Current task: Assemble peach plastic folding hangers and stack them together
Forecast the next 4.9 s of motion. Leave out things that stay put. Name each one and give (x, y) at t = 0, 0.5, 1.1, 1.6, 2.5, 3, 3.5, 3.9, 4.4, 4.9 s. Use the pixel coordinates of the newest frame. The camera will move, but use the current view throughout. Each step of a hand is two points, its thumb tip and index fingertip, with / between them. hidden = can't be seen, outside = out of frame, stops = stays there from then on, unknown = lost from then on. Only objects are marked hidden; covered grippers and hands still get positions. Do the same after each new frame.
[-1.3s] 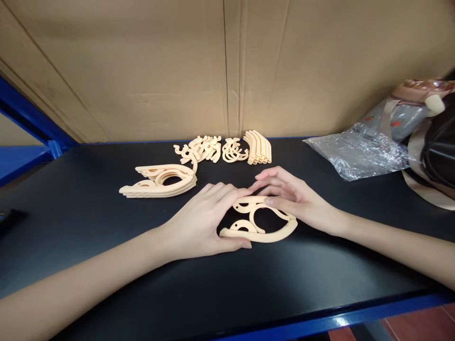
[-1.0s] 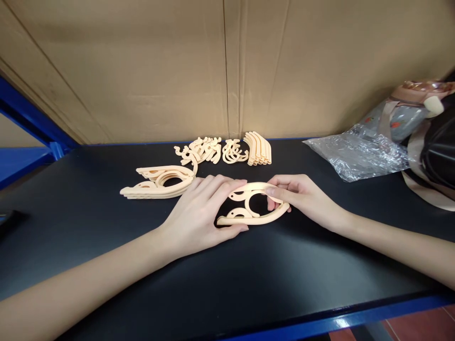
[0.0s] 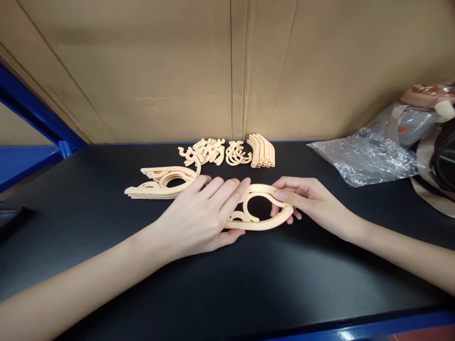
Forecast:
assembled peach folding hanger: (256, 208) (165, 172) (164, 177) stops
left hand: (240, 221)/(245, 182) (153, 182)/(159, 154) (151, 185)/(155, 161) (155, 184)/(158, 161) (148, 186)/(156, 159) (153, 184)/(156, 159) (149, 188)/(158, 158) (149, 191)/(158, 165) (147, 190)/(157, 165) (158, 158)/(162, 151)
right hand: (272, 192)/(268, 202) (267, 189)/(265, 198) (265, 195)/(265, 204) stops

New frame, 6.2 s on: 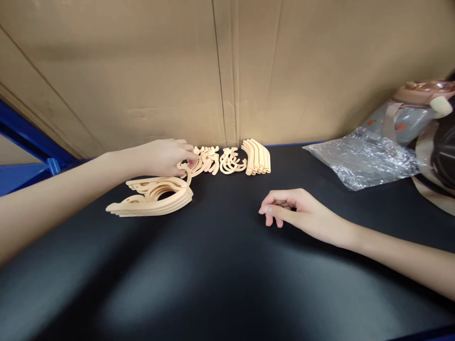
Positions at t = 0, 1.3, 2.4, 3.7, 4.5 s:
pair of peach hanger hinge pieces: (189, 169) (253, 235) (242, 233) (245, 234) (245, 234)
left hand: (186, 170)/(187, 171) (246, 236)/(247, 233) (235, 234)/(242, 225) (228, 174)/(226, 176) (232, 178)/(229, 182)
right hand: (262, 209)/(263, 219) (264, 210)/(263, 219) (262, 224)/(250, 215) (263, 218)/(257, 211) (264, 218)/(258, 215)

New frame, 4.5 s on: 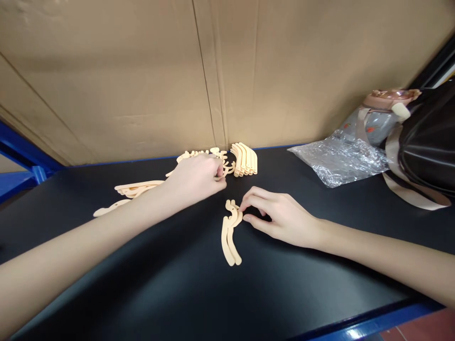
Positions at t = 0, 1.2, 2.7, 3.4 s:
peach plastic hanger hook: (225, 170) (204, 230) (201, 235) (205, 246)
curved peach hanger arm: hidden (257, 157) (273, 160) (269, 166)
left hand: (218, 181)/(216, 184) (203, 239)/(203, 240) (199, 232)/(204, 234) (214, 251)/(228, 232)
right hand: (247, 216)/(243, 214) (250, 153)/(256, 149) (268, 157)/(272, 144) (275, 152)/(281, 157)

